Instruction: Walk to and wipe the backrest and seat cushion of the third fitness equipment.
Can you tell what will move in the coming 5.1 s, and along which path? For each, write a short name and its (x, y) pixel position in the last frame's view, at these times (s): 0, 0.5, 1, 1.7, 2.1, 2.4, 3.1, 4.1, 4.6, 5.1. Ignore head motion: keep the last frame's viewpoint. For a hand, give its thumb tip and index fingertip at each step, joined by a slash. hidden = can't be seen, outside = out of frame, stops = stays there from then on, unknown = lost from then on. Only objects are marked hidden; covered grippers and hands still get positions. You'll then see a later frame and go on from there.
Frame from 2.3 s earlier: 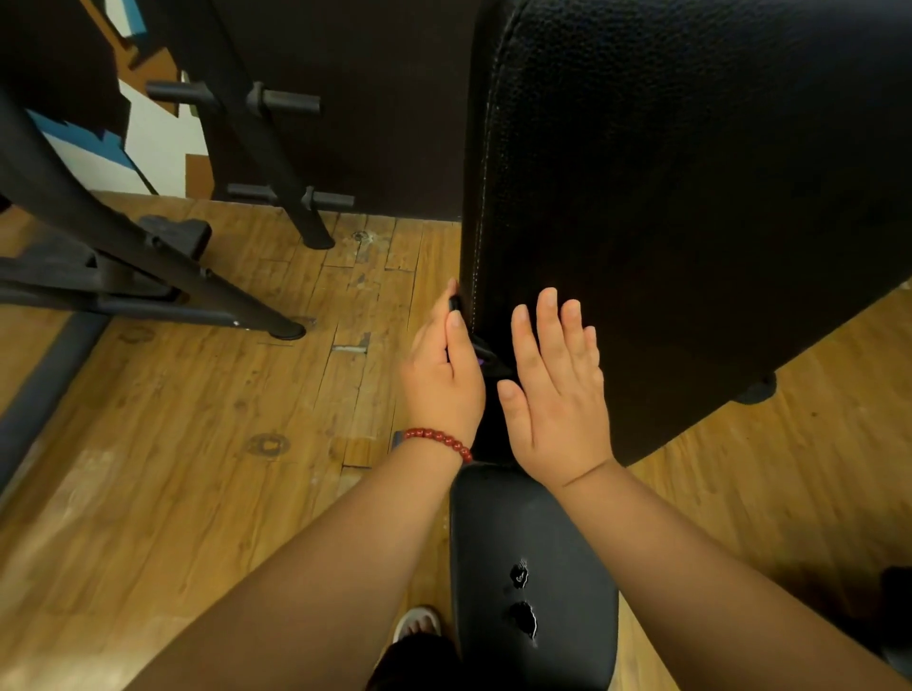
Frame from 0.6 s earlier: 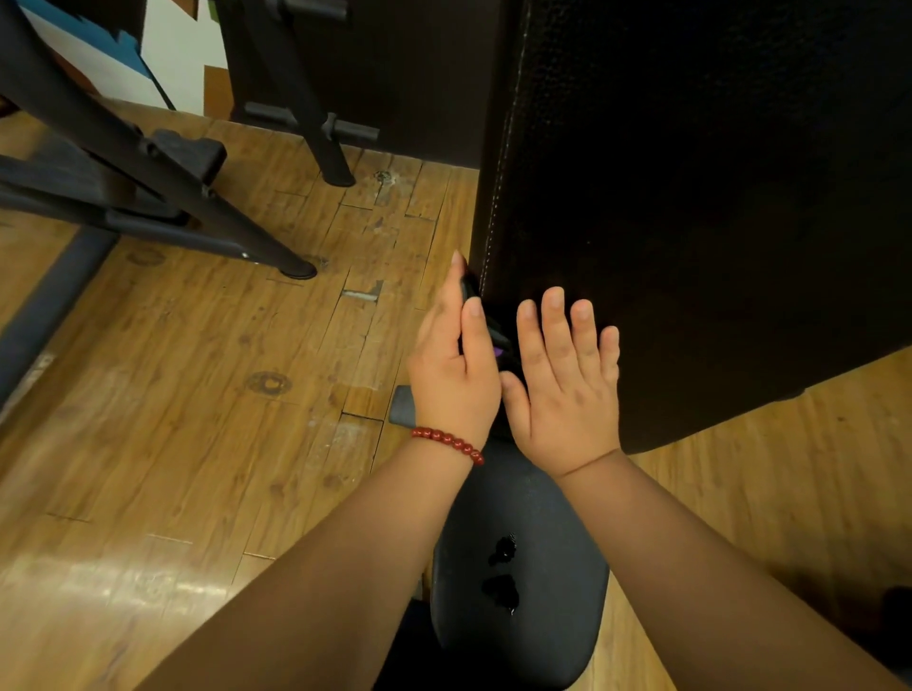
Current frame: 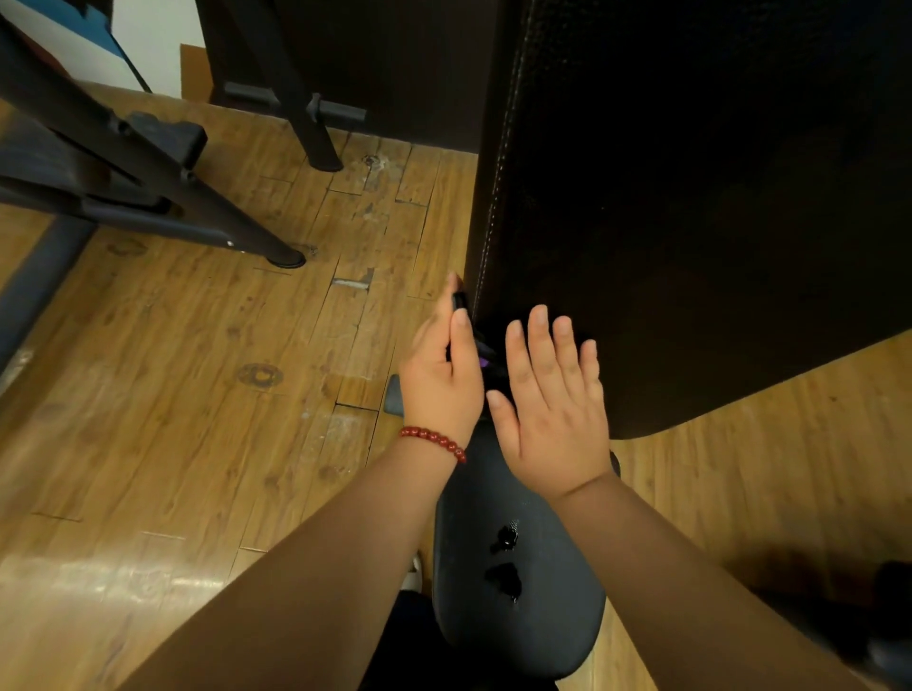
small purple and black cleaning cloth: (483, 356) (475, 371) (472, 378) (476, 378) (468, 396) (473, 397) (469, 404) (462, 412) (463, 416) (461, 425)
left hand: (459, 313)/(454, 273) (451, 330)/(450, 294) (444, 336)/(450, 315) (450, 335)/(450, 301) (444, 359)/(451, 336) (448, 360)/(452, 337) (445, 366)/(454, 345) (443, 375)/(453, 363) (441, 380)/(457, 379) (447, 401)/(453, 382)
right hand: (497, 383)/(523, 316) (490, 386)/(514, 328) (486, 390)/(513, 333) (480, 416)/(507, 358) (483, 409)/(509, 356) (481, 408)/(505, 356) (482, 410)/(504, 360) (474, 425)/(491, 378) (471, 427)/(488, 382) (474, 437)/(484, 390)

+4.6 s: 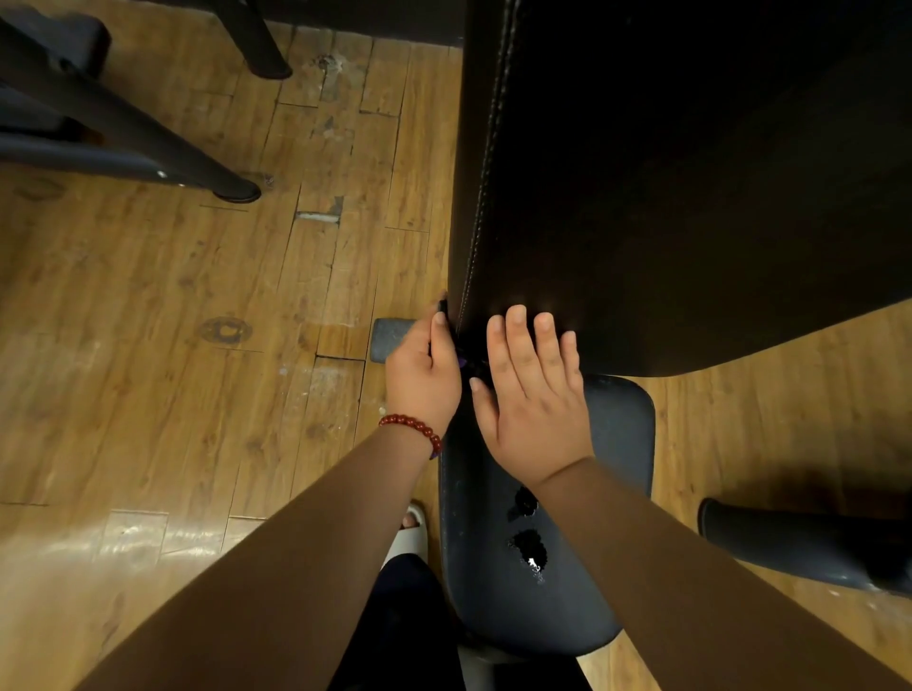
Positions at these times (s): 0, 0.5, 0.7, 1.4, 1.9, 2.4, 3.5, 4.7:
small purple and black cleaning cloth: (465, 362) (463, 374) (469, 395) (486, 406) (508, 398) (513, 407) (461, 410) (498, 462)
left hand: (433, 317)/(453, 314) (442, 345)/(448, 319) (455, 380)/(447, 343) (508, 418)/(498, 374) (500, 401)/(495, 363) (515, 427)/(504, 373) (447, 447)/(432, 407) (459, 462)/(449, 413)
right hand: (478, 376)/(501, 313) (482, 389)/(493, 325) (496, 411)/(502, 345) (539, 437)/(535, 387) (550, 444)/(555, 395) (551, 447)/(557, 397) (483, 432)/(468, 396) (523, 471)/(500, 445)

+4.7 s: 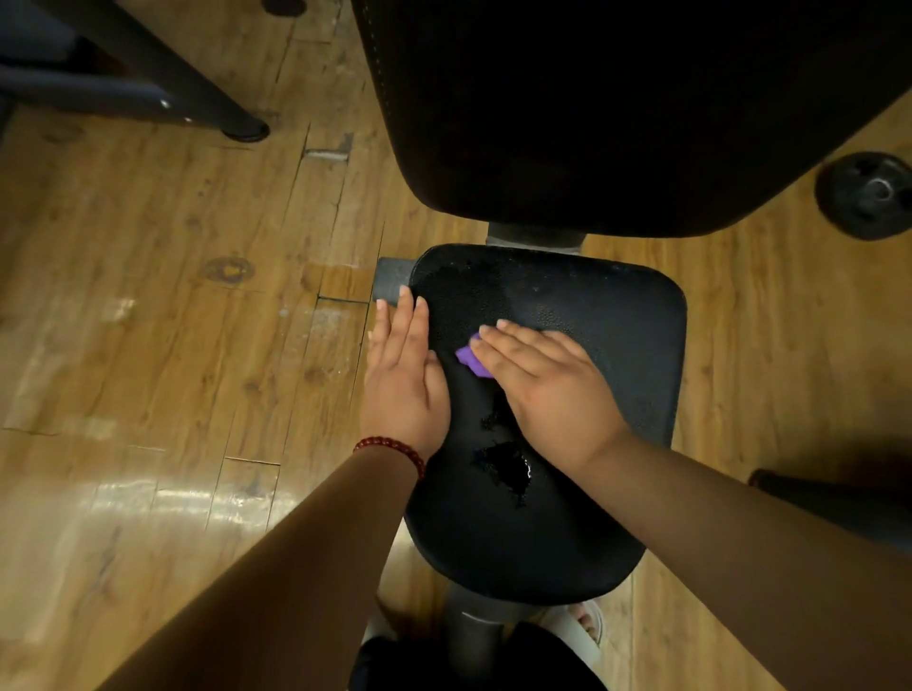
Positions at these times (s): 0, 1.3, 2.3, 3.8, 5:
small purple and black cleaning cloth: (475, 359) (448, 288) (441, 349) (423, 346) (408, 424)
left hand: (423, 353)/(414, 296) (424, 337)/(408, 278) (421, 352)/(406, 293) (407, 363)/(401, 311) (400, 380)/(398, 333)
right hand: (507, 372)/(478, 338) (464, 284)/(437, 257) (452, 353)/(424, 333) (429, 351)/(412, 330) (421, 428)/(397, 417)

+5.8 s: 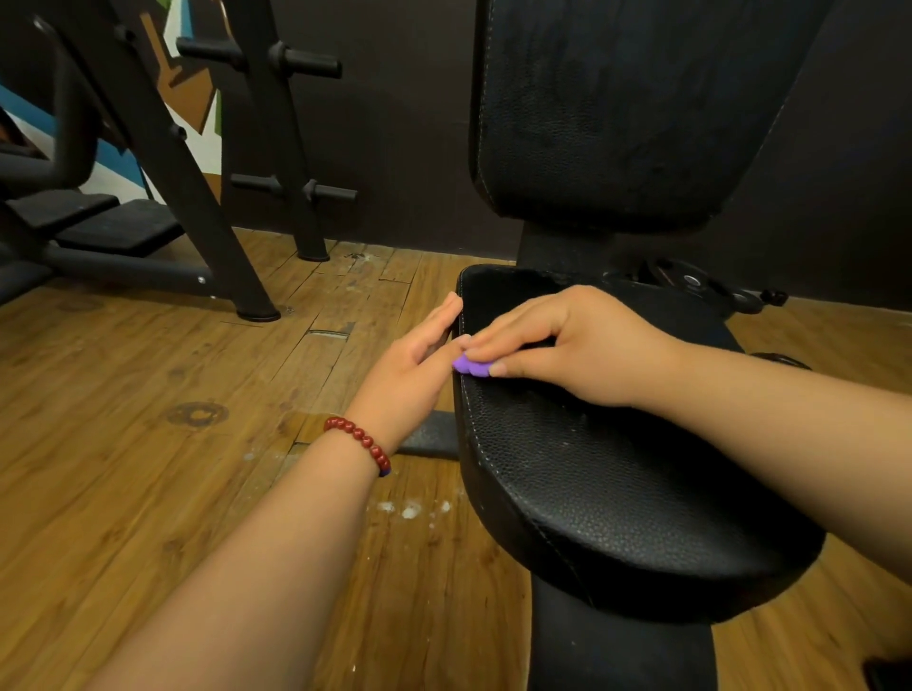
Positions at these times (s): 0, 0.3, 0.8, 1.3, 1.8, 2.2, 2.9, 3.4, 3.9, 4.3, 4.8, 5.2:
small purple and black cleaning cloth: (473, 366) (480, 402) (480, 407) (493, 430) (506, 471) (545, 480) (627, 532) (654, 533) (672, 531) (661, 466) (647, 450) (625, 383)
left hand: (467, 334)/(460, 286) (470, 335)/(461, 286) (467, 343)/(476, 298) (487, 357)/(527, 337) (500, 380)/(530, 350) (529, 395)/(558, 366) (551, 411)/(579, 373) (572, 426)/(593, 373) (576, 406)/(591, 360) (568, 391)/(582, 343) (572, 394)/(583, 340) (567, 376)/(578, 326)
right hand: (489, 374)/(465, 351) (500, 407)/(472, 384) (502, 415)/(474, 392) (516, 438)/(482, 414) (528, 481)/(494, 452) (572, 490)/(536, 462) (660, 542)/(616, 508) (685, 545)/(646, 511) (701, 548)/(662, 514) (672, 476)/(648, 448) (657, 459)/(632, 432) (627, 394)/(616, 376)

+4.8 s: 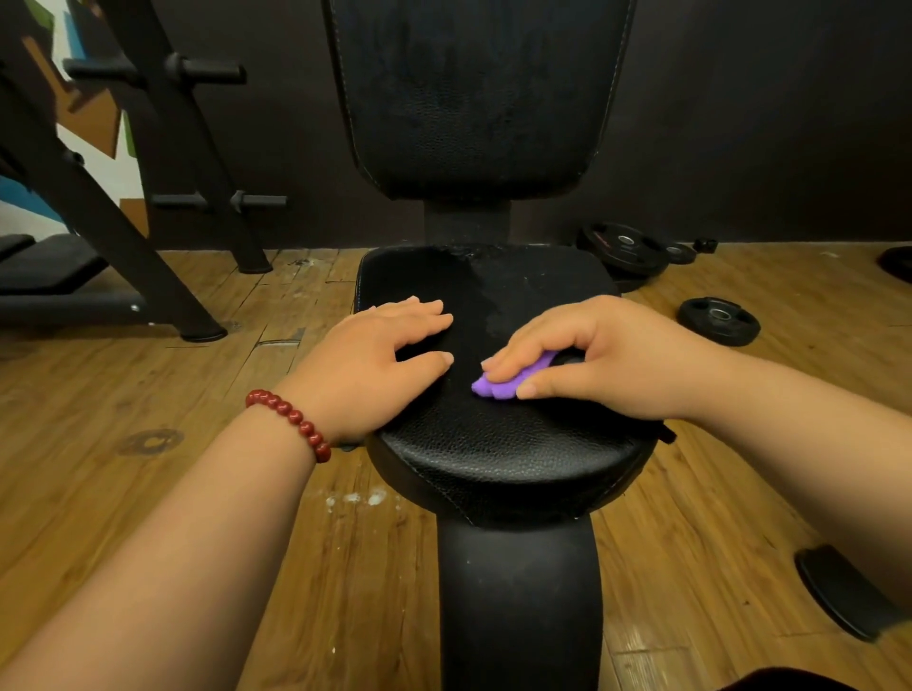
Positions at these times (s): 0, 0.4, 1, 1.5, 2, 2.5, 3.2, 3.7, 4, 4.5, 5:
small purple and black cleaning cloth: (503, 383) (493, 331) (495, 334) (486, 314) (478, 314) (480, 298) (476, 243) (461, 249) (467, 254) (441, 247) (490, 252)
left hand: (448, 348)/(459, 300) (447, 334)/(456, 289) (457, 312)/(470, 271) (456, 313)/(467, 270) (456, 309)/(465, 265) (457, 293)/(446, 247) (461, 278)/(436, 236) (462, 278)/(436, 233) (459, 278)/(431, 235) (462, 279)/(435, 236) (470, 281)/(458, 238)
right hand: (515, 390)/(486, 370) (498, 341)/(482, 326) (504, 345)/(491, 334) (495, 322)/(480, 310) (492, 321)/(476, 308) (496, 304)/(479, 291) (477, 244)/(474, 234) (468, 249)/(458, 238) (481, 257)/(465, 247) (446, 243)/(436, 236) (500, 251)/(486, 241)

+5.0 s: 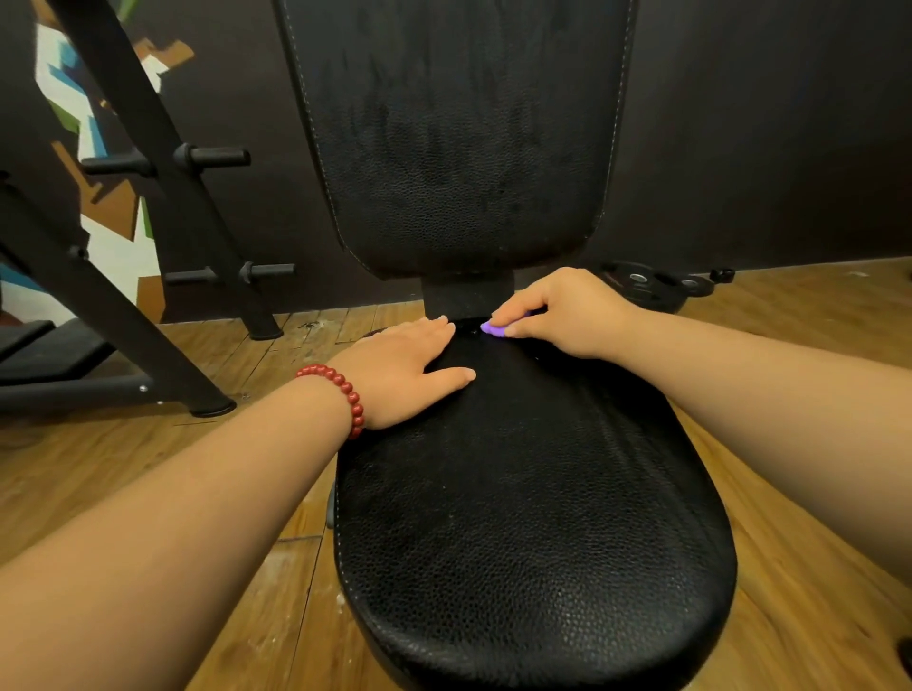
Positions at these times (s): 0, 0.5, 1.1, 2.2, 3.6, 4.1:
small purple and black cleaning cloth: (494, 329) (541, 340) (557, 355) (567, 356) (589, 412) (594, 443)
left hand: (473, 369)/(457, 316) (527, 361)/(496, 312) (534, 374)/(522, 320) (542, 385)/(531, 326) (552, 437)/(533, 362) (549, 442)/(529, 367)
right hand: (505, 328)/(488, 317) (555, 343)/(536, 327) (570, 358)/(556, 343) (578, 359)/(563, 341) (604, 420)/(586, 400) (612, 450)/(591, 432)

